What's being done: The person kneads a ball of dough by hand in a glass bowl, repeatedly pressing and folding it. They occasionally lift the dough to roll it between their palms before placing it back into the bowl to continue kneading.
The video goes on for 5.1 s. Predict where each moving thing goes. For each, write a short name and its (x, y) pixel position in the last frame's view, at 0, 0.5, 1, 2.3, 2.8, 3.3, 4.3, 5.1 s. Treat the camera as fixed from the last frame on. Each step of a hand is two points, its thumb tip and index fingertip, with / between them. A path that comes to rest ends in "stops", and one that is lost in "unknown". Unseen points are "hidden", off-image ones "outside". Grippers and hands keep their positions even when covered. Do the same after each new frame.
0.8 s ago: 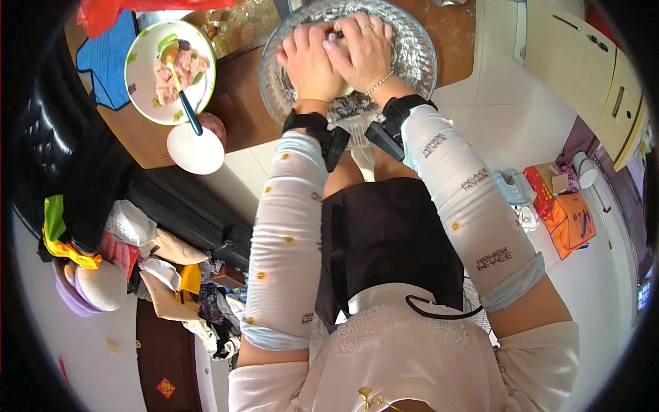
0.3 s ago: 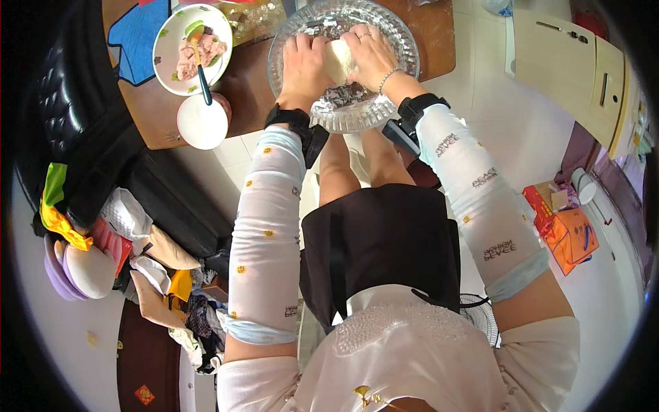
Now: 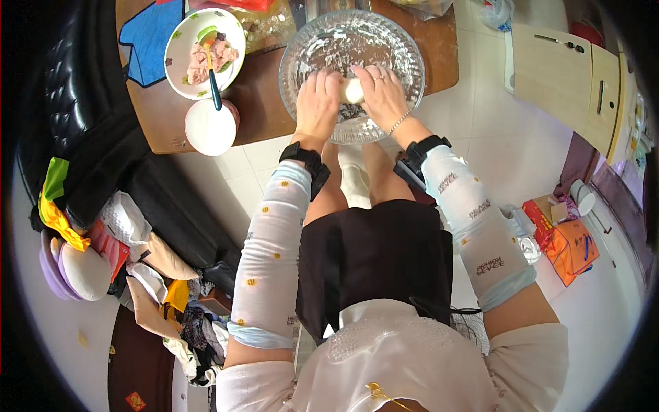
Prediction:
white dough ball: (352, 91) (354, 74) (358, 82) (351, 83) (357, 82) (352, 71) (354, 78) (363, 99)
left hand: (334, 94)/(338, 72) (335, 96)/(342, 70) (343, 59)/(338, 61) (331, 67)/(341, 71) (337, 54)/(346, 66) (330, 56)/(328, 52) (343, 56)/(333, 45) (356, 111)/(355, 82)
right hand: (362, 95)/(355, 69) (377, 86)/(363, 59) (357, 45)/(361, 54) (357, 62)/(366, 66) (356, 54)/(364, 60) (359, 55)/(364, 56) (359, 49)/(363, 48) (378, 101)/(370, 80)

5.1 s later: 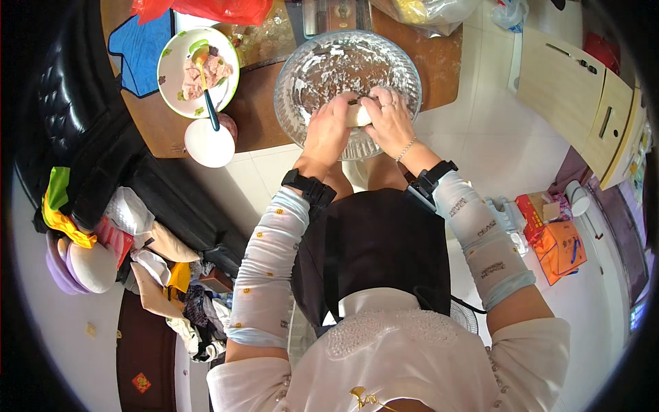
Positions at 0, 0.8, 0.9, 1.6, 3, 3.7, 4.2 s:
white dough ball: (357, 115) (357, 88) (354, 90) hidden (351, 76) (352, 82) (354, 91)
left hand: (350, 126)/(349, 99) (328, 77)/(335, 74) (327, 78)/(336, 76) (336, 62)/(346, 68) (343, 60)/(342, 63) (350, 109)/(340, 56) (344, 102)/(339, 70)
right hand: (372, 116)/(365, 96) (364, 74)/(374, 64) (361, 73)/(370, 63) (352, 65)/(357, 71) (354, 71)/(358, 66) (357, 91)/(362, 53) (369, 96)/(368, 71)

